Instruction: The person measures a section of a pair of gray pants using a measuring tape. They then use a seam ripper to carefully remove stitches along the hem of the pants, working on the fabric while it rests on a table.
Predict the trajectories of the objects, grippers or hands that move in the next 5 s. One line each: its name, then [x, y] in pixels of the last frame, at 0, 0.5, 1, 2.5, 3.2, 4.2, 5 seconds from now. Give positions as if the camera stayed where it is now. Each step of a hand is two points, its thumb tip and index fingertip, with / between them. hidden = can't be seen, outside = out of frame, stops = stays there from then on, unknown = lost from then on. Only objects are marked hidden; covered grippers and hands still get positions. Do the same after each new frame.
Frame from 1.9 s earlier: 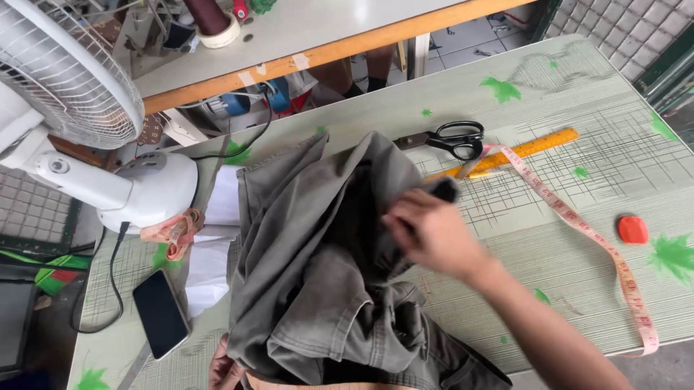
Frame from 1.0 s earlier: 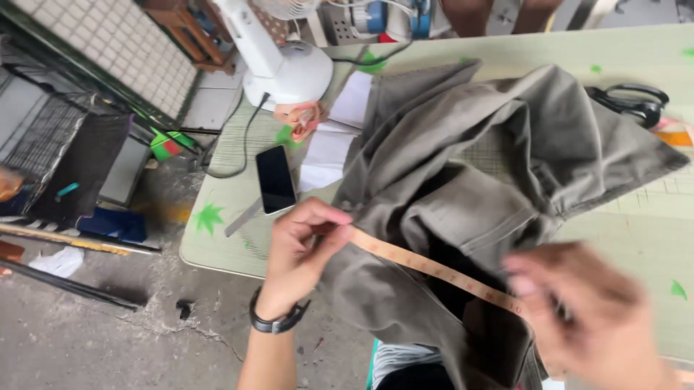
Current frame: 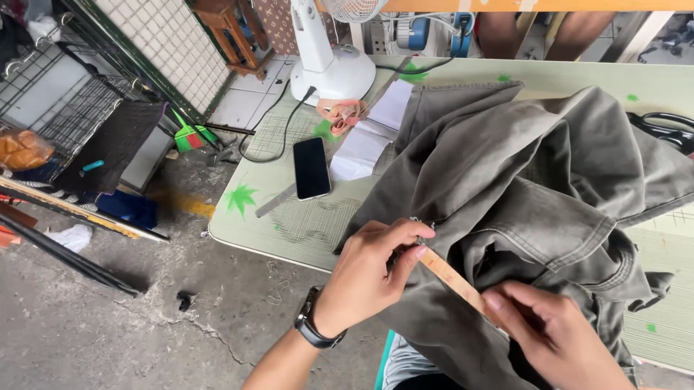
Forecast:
long pink measuring tape: [461, 287] [444, 285] [444, 288] [451, 290] [443, 290] [451, 305] outside
left hand: [420, 249]/[428, 235] [430, 275]/[411, 248] [427, 253]/[414, 260] [408, 247]/[400, 259] [400, 240]/[399, 255] [391, 246]/[394, 254] [463, 319]/[460, 333]
right hand: [489, 306]/[500, 325] [462, 313]/[468, 334] [456, 311]/[460, 314] [482, 317]/[487, 319] [467, 313]/[459, 310] [481, 341]/[475, 339] [480, 353]/[475, 342]

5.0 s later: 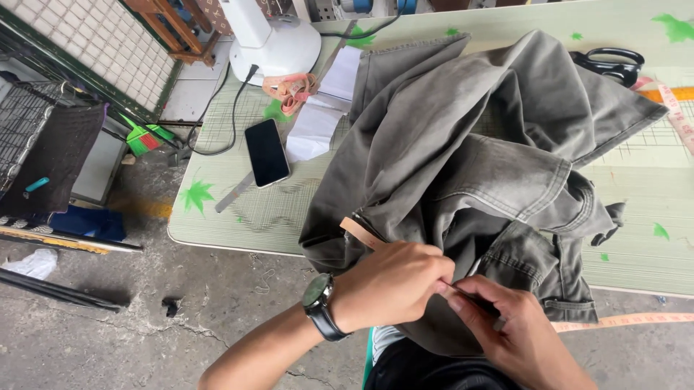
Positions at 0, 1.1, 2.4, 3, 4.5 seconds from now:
gray pants: [477, 184] [477, 189] [487, 194] stops
long pink measuring tape: [607, 321] [672, 326] outside outside outside
left hand: [430, 279]/[429, 292] [439, 284]/[434, 292] [469, 298]/[445, 307] [467, 294]/[445, 301] [496, 313]/[493, 276]
right hand: [452, 307]/[447, 298] [491, 319]/[484, 325] [501, 348]/[508, 308] [522, 326]/[512, 311] [527, 323]/[528, 331]

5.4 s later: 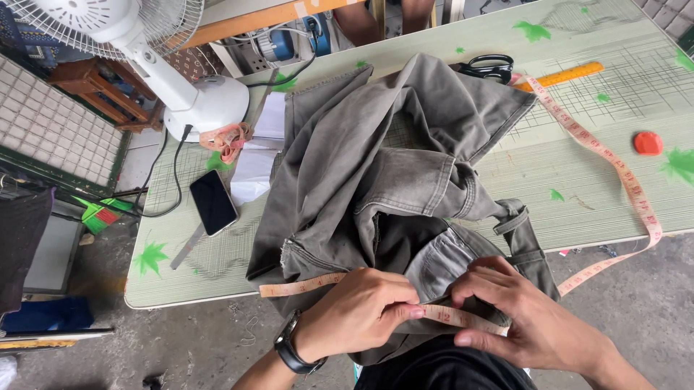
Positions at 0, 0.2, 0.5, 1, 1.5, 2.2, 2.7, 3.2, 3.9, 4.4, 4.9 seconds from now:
long pink measuring tape: [613, 261] [613, 262] [613, 261] [619, 258] [617, 257] [621, 257] [623, 251] [622, 252] [649, 206] stops
left hand: [427, 308]/[406, 317] [426, 311]/[407, 320] [423, 307]/[404, 317] [414, 295]/[398, 307] [411, 289]/[390, 301] [413, 302]/[412, 285] [497, 296]/[478, 286] [489, 286]/[462, 288] stops
right hand: [452, 342]/[454, 313] [452, 329]/[447, 317] [455, 322]/[474, 314] [474, 299]/[503, 305] [484, 284]/[496, 280] [491, 286]/[488, 290] [496, 287]/[489, 288] [515, 312]/[512, 254] [561, 296]/[560, 295] [550, 294]/[518, 264] [543, 281]/[550, 289]

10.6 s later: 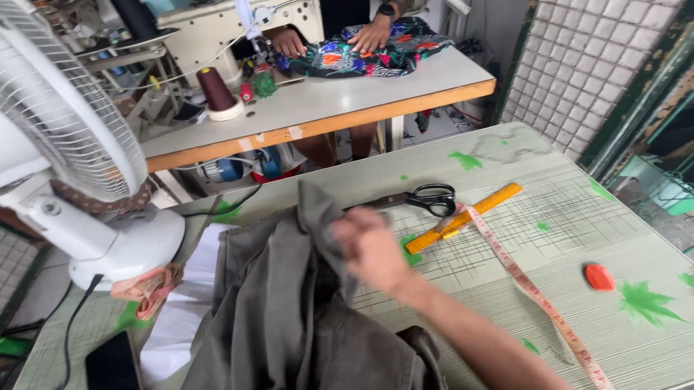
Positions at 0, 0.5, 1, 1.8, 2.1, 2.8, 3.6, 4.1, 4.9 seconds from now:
gray pants: [304, 320] [300, 361] outside outside outside outside outside outside outside
yellow seam ripper: [451, 232] hidden hidden outside outside outside outside stops
orange ruler: [464, 218] [482, 217] [466, 319] stops
right hand: [351, 250]/[336, 231] [470, 247]/[463, 230] unknown

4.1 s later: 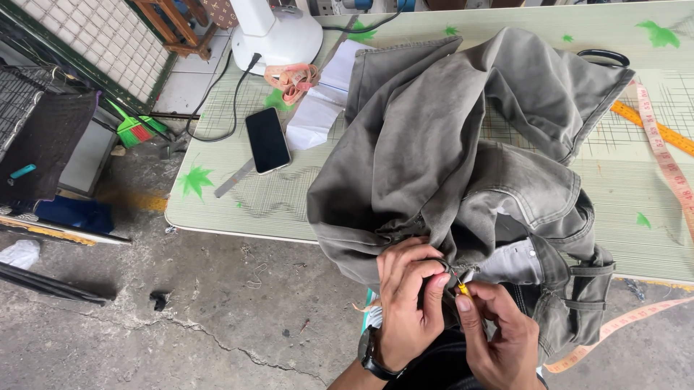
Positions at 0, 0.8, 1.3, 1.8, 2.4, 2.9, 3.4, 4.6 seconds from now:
right hand: [463, 301]/[463, 296] [463, 301]/[464, 293] [464, 302]/[465, 295] [465, 301]/[466, 289] [468, 302]/[470, 285] [469, 297]/[467, 287] [469, 298]/[466, 287] [477, 294]/[462, 297]

